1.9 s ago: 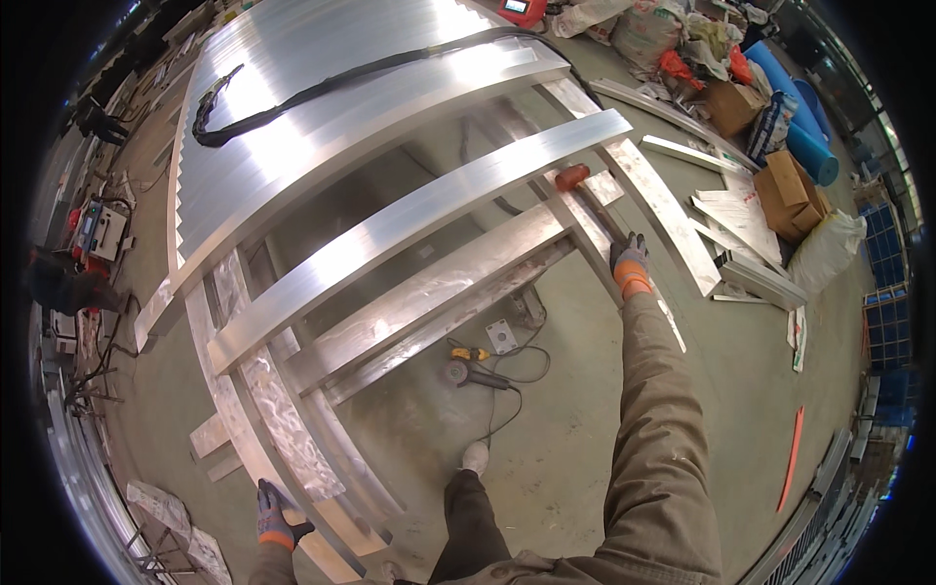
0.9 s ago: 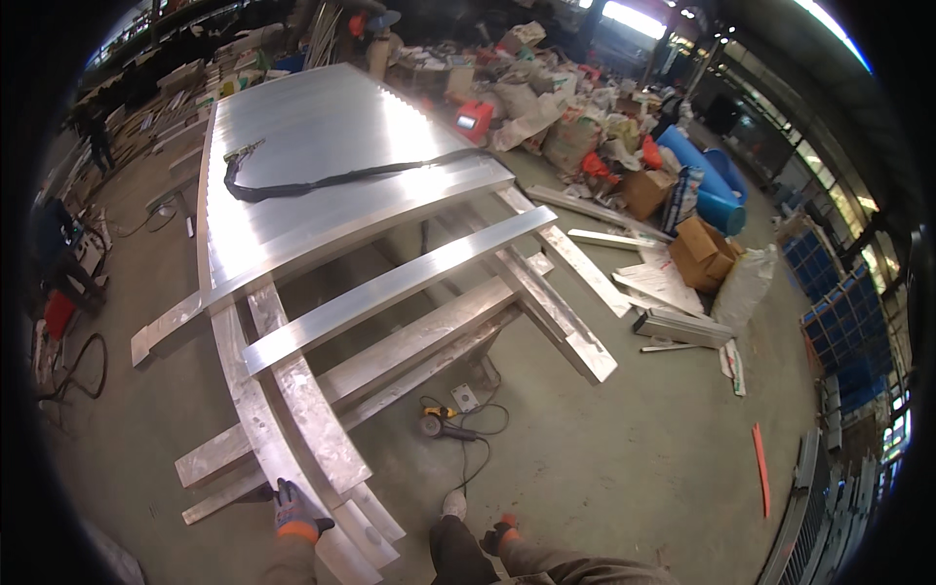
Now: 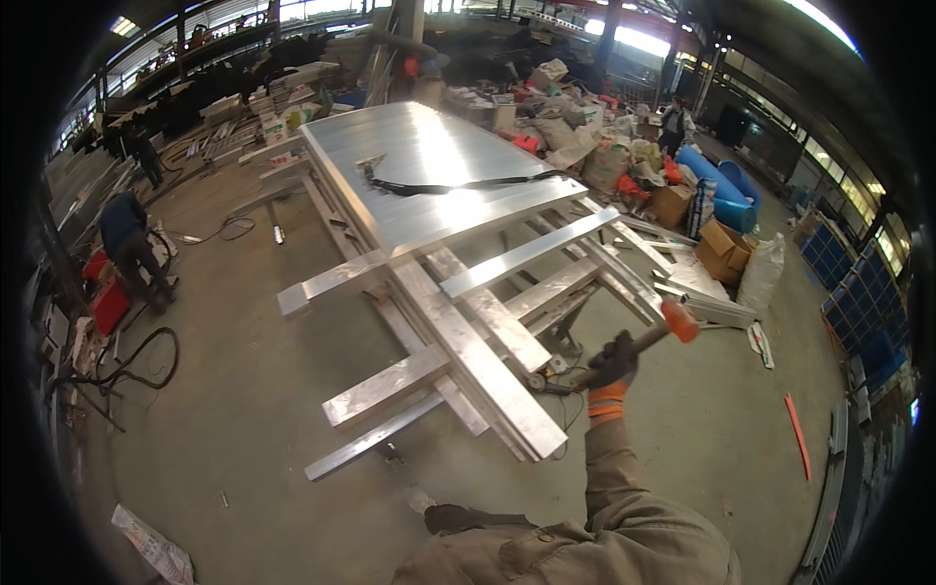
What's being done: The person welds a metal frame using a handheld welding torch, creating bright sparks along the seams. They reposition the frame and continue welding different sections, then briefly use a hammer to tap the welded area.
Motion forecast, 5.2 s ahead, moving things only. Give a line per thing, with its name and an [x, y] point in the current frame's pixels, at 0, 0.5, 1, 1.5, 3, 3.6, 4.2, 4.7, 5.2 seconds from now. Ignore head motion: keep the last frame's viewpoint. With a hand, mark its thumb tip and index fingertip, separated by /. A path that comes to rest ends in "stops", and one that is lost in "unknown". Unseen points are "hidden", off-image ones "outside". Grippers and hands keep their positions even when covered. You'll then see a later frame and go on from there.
orange-headed mallet: [661, 331] [410, 278] [316, 274] [267, 354] [289, 225] [330, 197] [348, 175] stops
left hand: [359, 548]/[343, 545] [273, 531]/[265, 532] [221, 494]/[219, 496] [172, 427]/[171, 432] [229, 271]/[229, 276] [281, 218]/[281, 226] [348, 162]/[345, 170] [356, 174]/[350, 180] [354, 177]/[349, 182]
right hand: [623, 333]/[619, 340] [378, 297]/[378, 313] [296, 282]/[303, 292] [262, 361]/[281, 357] [280, 229]/[290, 235] [322, 199]/[329, 206] [340, 172]/[346, 179] [337, 169]/[341, 172] [336, 166]/[340, 170]

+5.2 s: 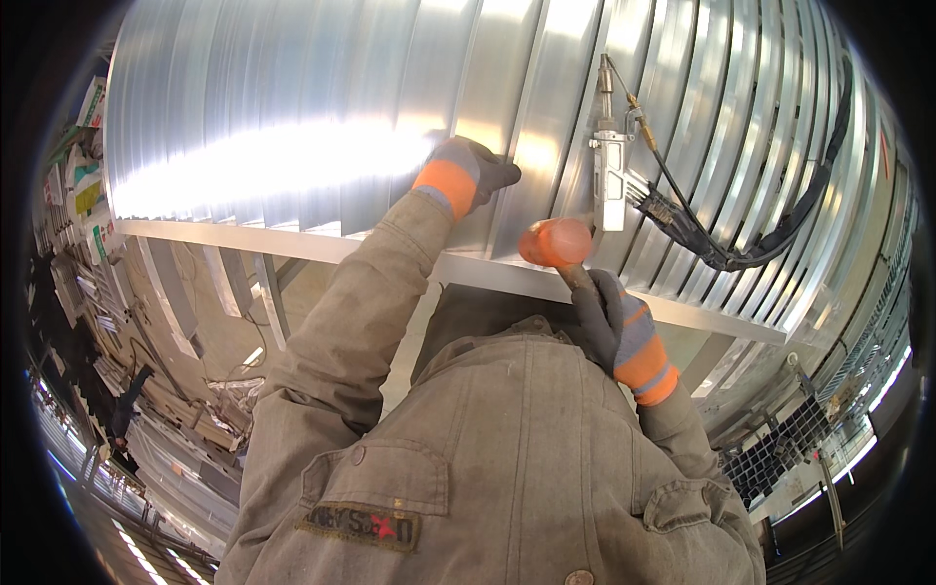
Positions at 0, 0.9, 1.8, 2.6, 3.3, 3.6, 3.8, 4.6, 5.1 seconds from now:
orange-headed mallet: [566, 260] [622, 283] [599, 281] [615, 277] [739, 164] [748, 65] [754, 76] [755, 86] [755, 86]
handheld welding torch with black cable: [610, 171] [610, 171] [610, 171] [610, 171] [610, 171] [610, 171] [610, 171] [610, 171] [639, 283]
left hand: [512, 176]/[494, 185] [564, 207]/[541, 215] [555, 195]/[534, 196] [549, 185]/[526, 192] [513, 177]/[482, 180] [506, 167]/[478, 179] [502, 168]/[471, 179] [508, 171]/[480, 179] [513, 172]/[483, 184]
right hand: [574, 305]/[578, 287] [623, 321]/[625, 303] [603, 317]/[606, 304] [620, 311]/[622, 302] [738, 193]/[748, 181] [742, 84]/[754, 78] [736, 98]/[753, 75] [642, 211]/[636, 163] [670, 306]/[650, 252]

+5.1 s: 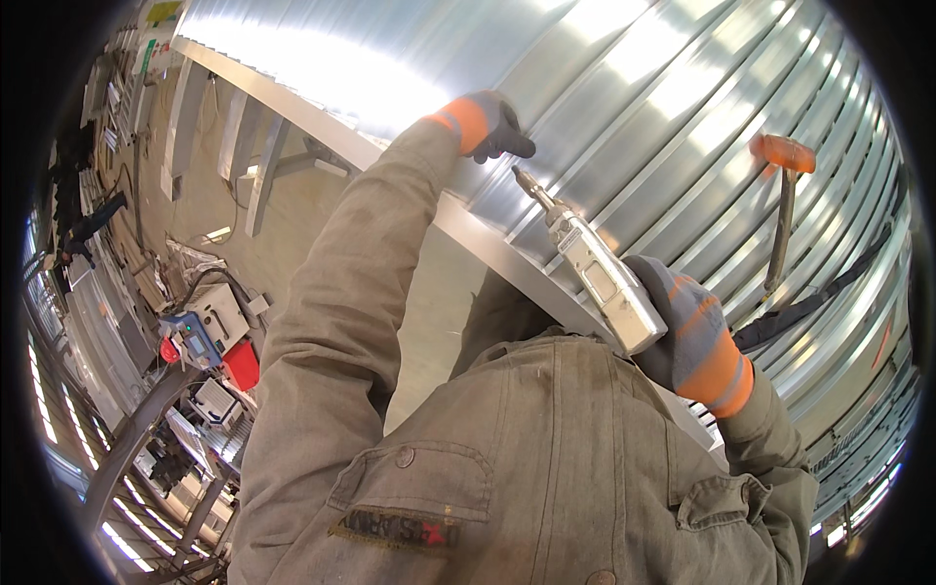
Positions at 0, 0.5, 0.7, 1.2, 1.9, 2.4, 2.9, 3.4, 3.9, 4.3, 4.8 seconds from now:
handheld welding torch with black cable: [600, 275] [584, 238] [583, 234] [579, 233] [578, 232] [579, 234] [585, 236] [588, 238] [586, 234] [577, 227] [633, 259]
left hand: [533, 153]/[500, 151] [537, 155]/[506, 151] [537, 155]/[506, 151] [536, 155]/[506, 151] [532, 152]/[502, 150] [534, 151]/[502, 151] [532, 152]/[502, 150] [533, 151]/[504, 152] [546, 150]/[523, 142] [571, 185]/[540, 182] [574, 187]/[542, 179]
right hand: [620, 326]/[622, 263] [587, 280]/[579, 251] [584, 275]/[573, 242] [582, 273]/[571, 244] [578, 274]/[563, 237] [578, 275]/[564, 237] [586, 274]/[573, 246] [590, 274]/[577, 246] [589, 271]/[580, 245] [581, 266]/[572, 244] [637, 300]/[627, 268]

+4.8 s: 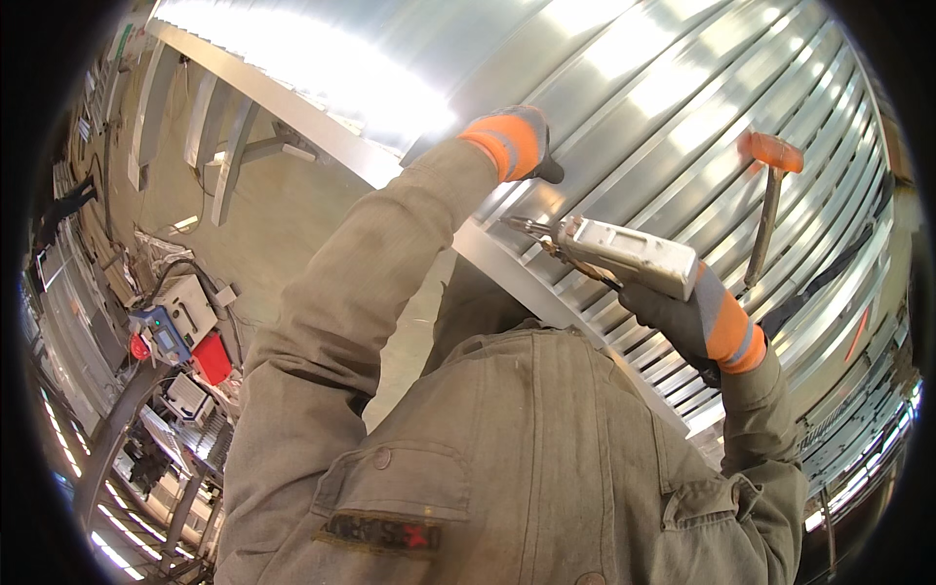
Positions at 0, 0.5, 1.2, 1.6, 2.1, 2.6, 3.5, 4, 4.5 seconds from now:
orange-headed mallet: [774, 183] [774, 183] [774, 183] [774, 183] [774, 183] [726, 205] [561, 241] [547, 250] [788, 256]
handheld welding torch with black cable: [620, 253] [617, 267] [652, 291] [623, 228] stops
left hand: [553, 175]/[519, 165] [549, 179]/[523, 168] [543, 184]/[516, 176] [547, 174]/[523, 162] [548, 171]/[521, 163] [550, 172]/[528, 164] [542, 178]/[516, 167] [545, 179]/[516, 171] [557, 202]/[534, 194]
right hand: [622, 295]/[610, 260] [614, 310]/[602, 278] [650, 349]/[666, 292] [621, 277]/[646, 241] [717, 241]/[749, 232] [685, 275]/[682, 262] [575, 312]/[573, 294] [578, 313]/[582, 297] [761, 281]/[771, 285]

